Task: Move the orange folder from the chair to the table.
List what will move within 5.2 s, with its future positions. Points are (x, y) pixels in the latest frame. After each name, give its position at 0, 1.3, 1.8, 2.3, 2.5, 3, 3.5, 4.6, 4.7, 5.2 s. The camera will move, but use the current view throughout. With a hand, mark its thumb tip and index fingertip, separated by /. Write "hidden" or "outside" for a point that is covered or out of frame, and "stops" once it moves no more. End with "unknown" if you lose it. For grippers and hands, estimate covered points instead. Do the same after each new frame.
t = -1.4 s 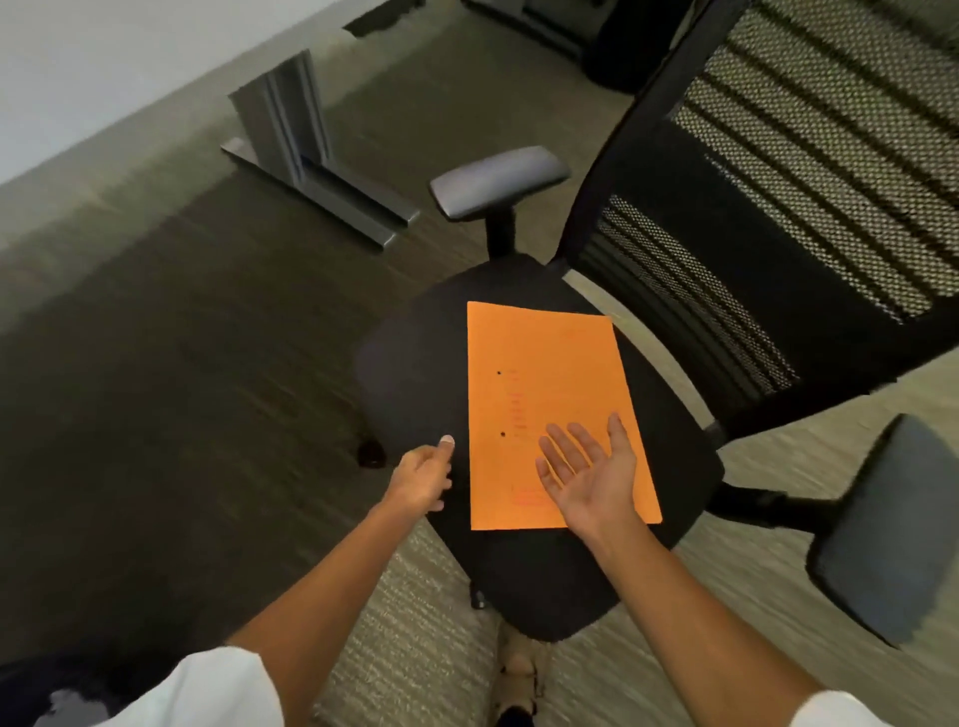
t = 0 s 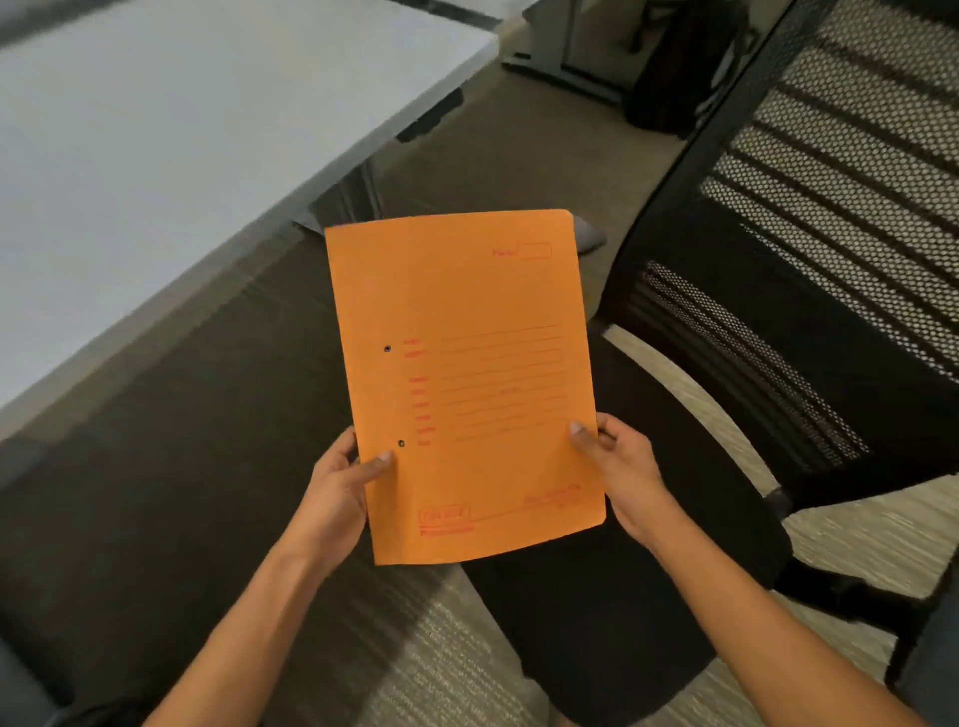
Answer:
orange folder: (469, 388) hidden outside outside outside outside outside outside outside outside
right hand: (571, 425)/(564, 417) outside outside outside outside outside outside outside outside outside

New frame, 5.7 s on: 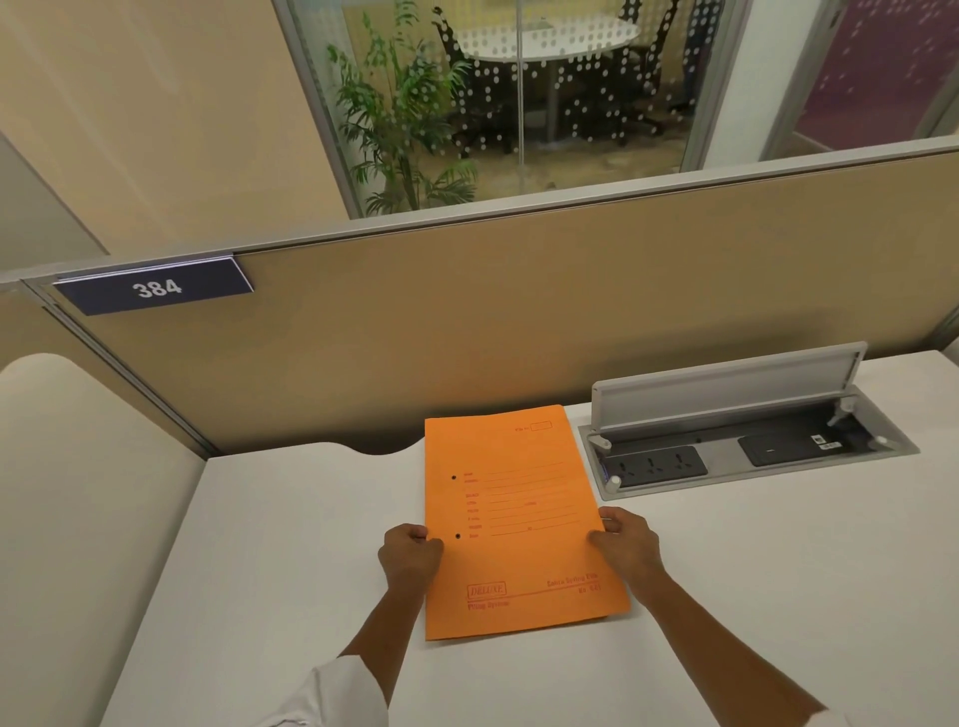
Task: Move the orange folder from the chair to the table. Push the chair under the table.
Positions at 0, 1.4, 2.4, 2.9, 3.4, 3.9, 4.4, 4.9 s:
orange folder: (509, 514) (514, 514) (511, 542) (511, 542) (511, 542) hidden hidden hidden
left hand: (435, 545)/(428, 535) (498, 623)/(468, 563) (737, 724)/(694, 694) outside unknown
right hand: (595, 532)/(596, 516) (559, 613)/(579, 555) outside/(821, 701) outside unknown

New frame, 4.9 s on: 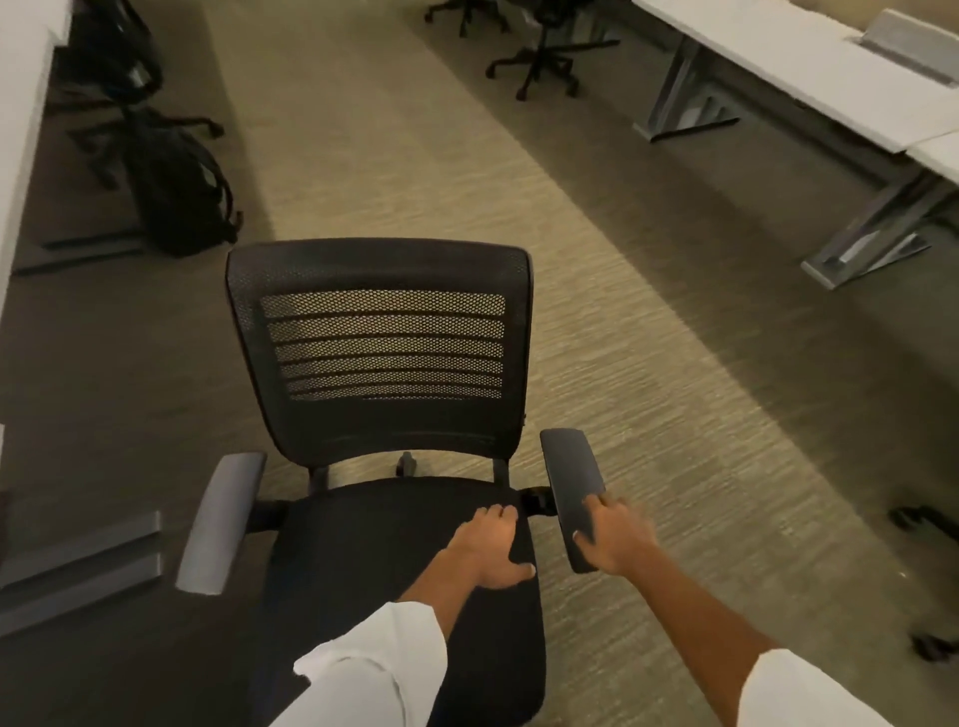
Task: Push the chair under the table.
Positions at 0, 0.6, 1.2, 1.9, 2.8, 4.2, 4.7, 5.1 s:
black mesh-back office chair: (402, 480) (394, 469) (393, 468) (383, 474) (395, 476) (383, 485) (362, 578) (368, 656)
left hand: (529, 569)/(513, 508) (581, 527)/(542, 489) (586, 494)/(568, 499) (567, 496)/(548, 500) (558, 477)/(510, 462) (476, 277)/(382, 309) (486, 392)/(374, 423) (501, 489)/(364, 518)
right hand: (576, 531)/(589, 505) (572, 497)/(595, 482) (578, 499)/(573, 494) (570, 506)/(578, 484) (569, 480)/(590, 447) (523, 336)/(506, 292) (528, 387)/(466, 351) (445, 487)/(335, 511)

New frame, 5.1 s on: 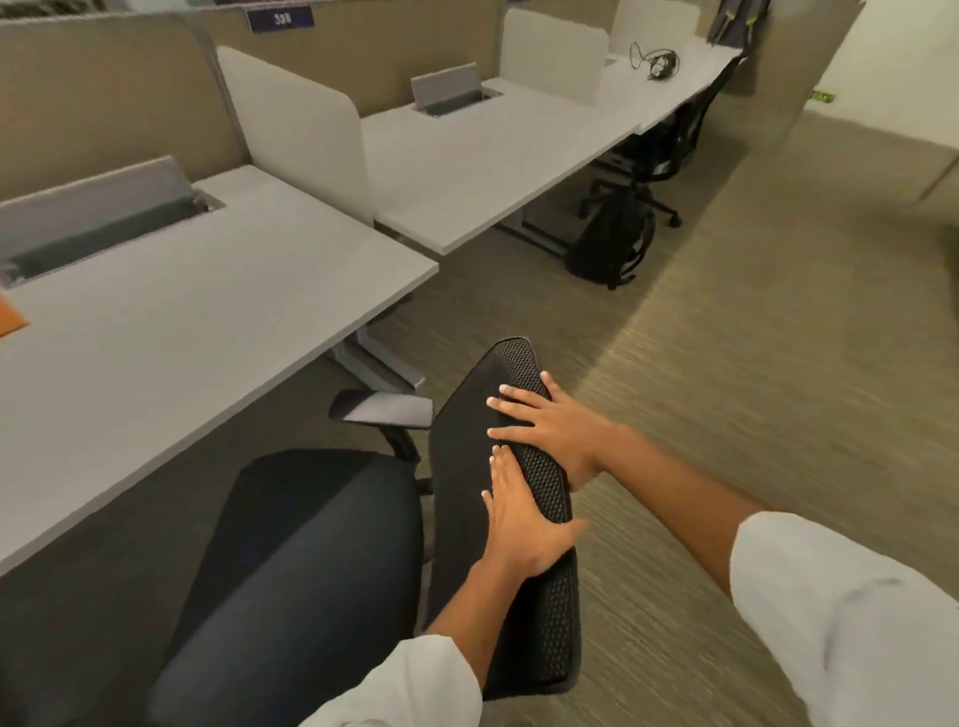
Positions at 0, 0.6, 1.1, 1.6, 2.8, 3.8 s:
black mesh-back office chair: (412, 547) (347, 613) (277, 646) (239, 659) (174, 568) (134, 514)
left hand: (588, 519)/(502, 444) (498, 644)/(431, 541) (360, 697)/(329, 645) outside/(226, 709) (133, 586)/(72, 593) (101, 498)/(13, 474)
right hand: (558, 490)/(494, 425) (493, 528)/(456, 493) (422, 569)/(411, 529) (324, 655)/(364, 560) (172, 531)/(189, 453) (136, 446)/(158, 381)

